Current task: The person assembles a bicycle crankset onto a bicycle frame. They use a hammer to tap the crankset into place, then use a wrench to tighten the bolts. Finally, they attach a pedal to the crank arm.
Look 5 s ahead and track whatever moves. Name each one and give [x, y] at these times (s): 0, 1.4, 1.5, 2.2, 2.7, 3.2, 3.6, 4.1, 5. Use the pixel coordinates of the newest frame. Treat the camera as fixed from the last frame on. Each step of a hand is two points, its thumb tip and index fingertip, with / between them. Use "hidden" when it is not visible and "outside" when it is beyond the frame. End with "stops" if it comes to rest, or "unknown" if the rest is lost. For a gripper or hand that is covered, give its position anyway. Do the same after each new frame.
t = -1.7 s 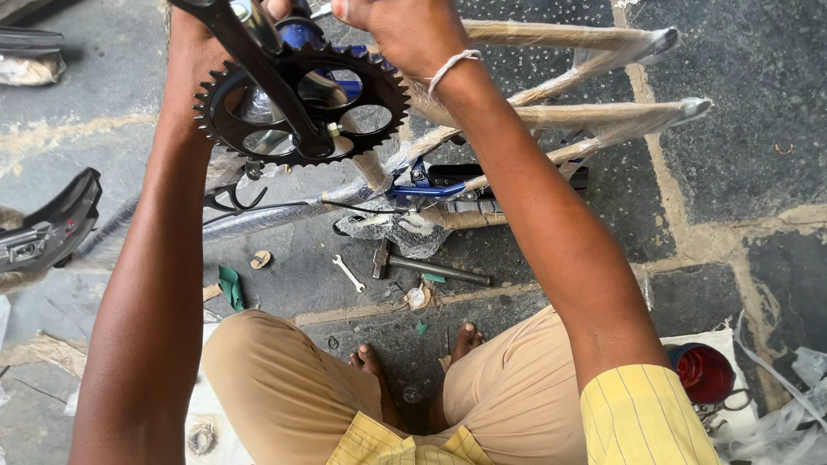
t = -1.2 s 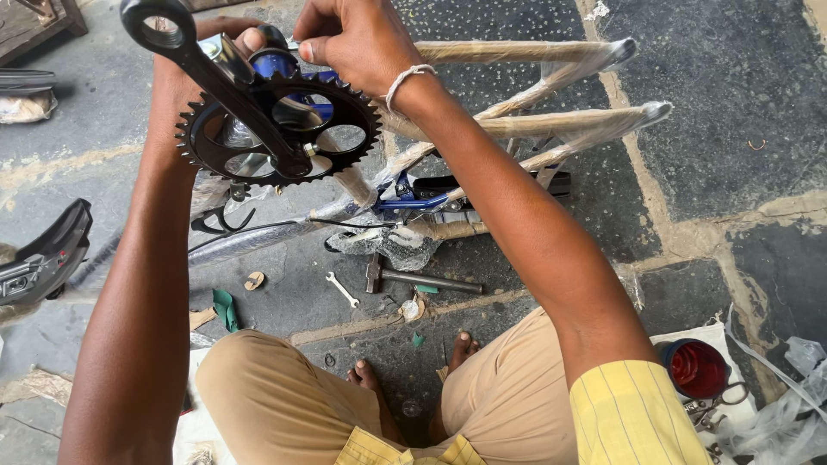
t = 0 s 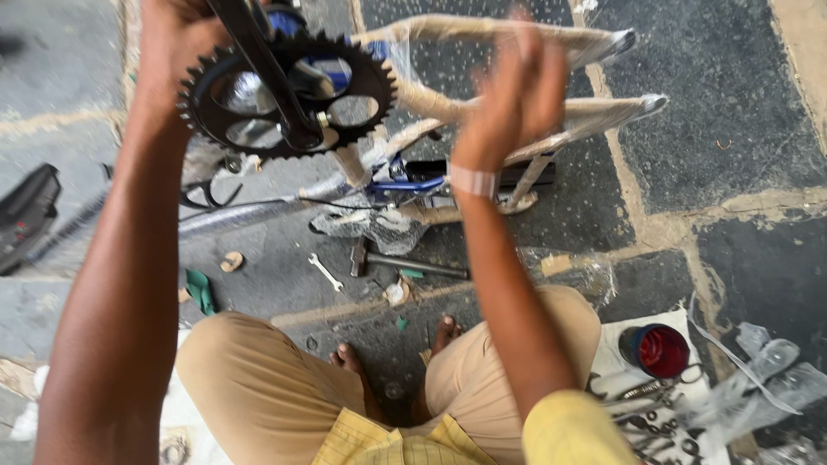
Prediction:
steel hammer: [398, 262] [462, 234] [485, 206] outside outside outside outside outside outside
black crankset with chainring: [287, 97] [315, 80] [310, 81] [286, 88] [325, 105] [326, 101] [317, 101] [316, 96] [316, 88]
left hand: [255, 15]/[260, 20] outside outside outside/[264, 12] outside [171, 152]/[230, 175] [171, 140]/[225, 178] [188, 132]/[226, 165] [192, 136]/[232, 173]
right hand: [486, 59]/[473, 68] [501, 281]/[514, 252] [523, 251]/[540, 218] unknown

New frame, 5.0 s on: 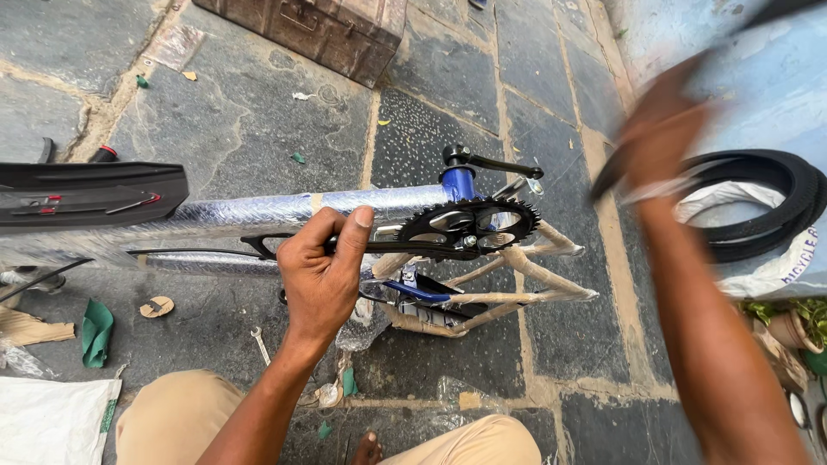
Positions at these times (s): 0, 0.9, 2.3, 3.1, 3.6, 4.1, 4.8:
steel hammer: [698, 67] [345, 390] hidden [342, 388] stops
left hand: [360, 218]/[358, 253] [352, 304]/[374, 305] [329, 319]/[381, 307] [416, 357]/[403, 341] stops
right hand: [623, 87]/[633, 106] [345, 358]/[340, 372] [355, 379]/[358, 369] [477, 142]/[469, 133] [468, 147]/[462, 136] [461, 133]/[479, 156] [498, 153]/[467, 140]

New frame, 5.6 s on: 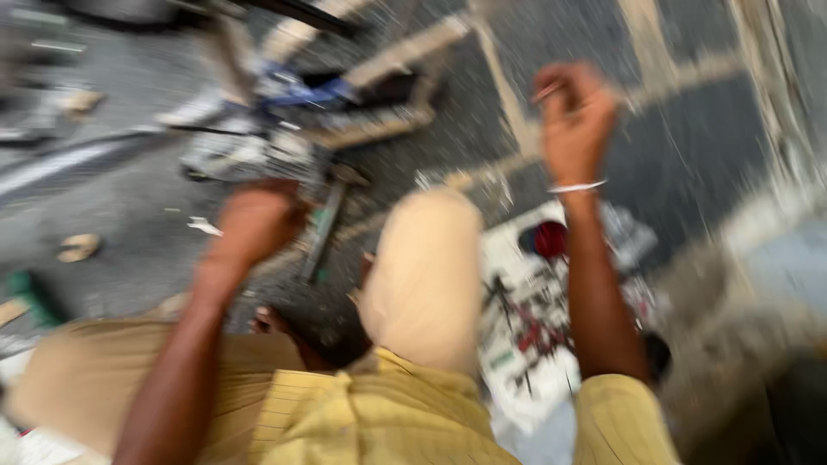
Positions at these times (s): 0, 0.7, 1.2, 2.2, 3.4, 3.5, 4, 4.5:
small open-end wrench: [204, 226] [204, 226] [219, 231] outside outside outside outside outside
left hand: [305, 213]/[286, 214] [197, 208]/[182, 215] [238, 239]/[218, 244] outside outside outside outside outside
right hand: [551, 100]/[538, 97] [533, 249]/[535, 244] [513, 217]/[521, 209] outside outside outside outside outside

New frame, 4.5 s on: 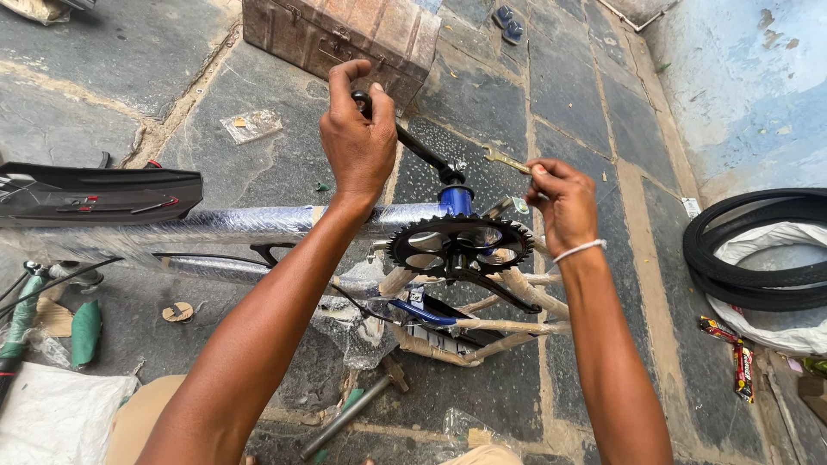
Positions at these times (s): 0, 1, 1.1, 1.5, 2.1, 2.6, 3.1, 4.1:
small open-end wrench: [513, 164] [503, 161] [494, 160] [469, 151] [478, 169] [476, 171] [481, 175] [480, 164]
left hand: [375, 87]/[368, 67] [370, 85]/[366, 65] [369, 86]/[365, 65] [370, 88]/[366, 66] [362, 87]/[356, 59] [360, 90]/[361, 68] [360, 91]/[361, 77] [358, 93]/[350, 80]
right hand: [528, 174]/[519, 173] [518, 159]/[510, 162] [510, 149]/[503, 152] [473, 132]/[470, 144] [480, 160]/[482, 176] [473, 171]/[505, 190] [484, 177]/[489, 197] [486, 161]/[483, 161]

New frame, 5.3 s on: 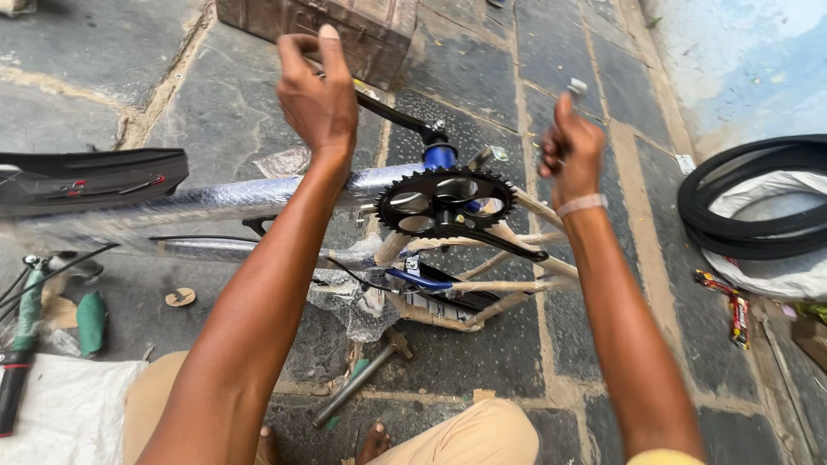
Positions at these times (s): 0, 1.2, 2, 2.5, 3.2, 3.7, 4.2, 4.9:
small open-end wrench: [570, 101] hidden hidden [556, 189] [535, 127] [529, 128] [535, 126] [535, 124]
left hand: [323, 41]/[319, 48] [348, 191]/[355, 213] [354, 207]/[360, 215] [351, 204]/[353, 206] [354, 212]/[359, 221] [354, 218]/[360, 219] [355, 215]/[360, 228] [360, 210]/[367, 218]
right hand: [553, 106]/[551, 154] [369, 396]/[367, 384] [367, 401]/[368, 389] [513, 198]/[511, 190] [520, 145]/[528, 144] [515, 147]/[524, 138] [510, 146]/[518, 137] [513, 148]/[513, 135]

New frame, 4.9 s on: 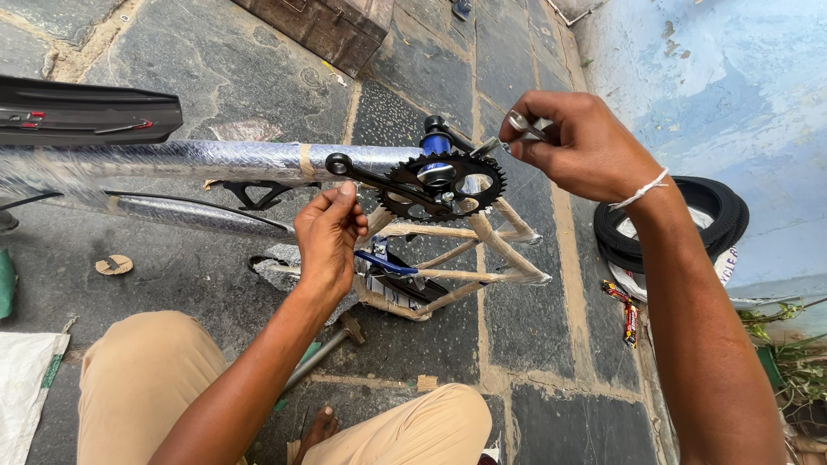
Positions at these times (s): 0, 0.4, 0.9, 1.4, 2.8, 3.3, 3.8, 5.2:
small open-end wrench: [530, 128] [535, 129] [533, 125] [525, 129] [368, 322] hidden hidden [371, 404]
red T-handle socket wrench: hidden hidden hidden hidden hidden outside outside [502, 170]
left hand: [347, 188]/[353, 197] [351, 193]/[352, 189] [351, 193]/[351, 188] [350, 180]/[355, 200] [188, 307]/[174, 300] unknown
right hand: [509, 146]/[508, 134] [512, 145]/[524, 143] [508, 145]/[512, 143] [524, 146]/[515, 133] [305, 340]/[309, 333] outside outside [511, 192]/[523, 143]

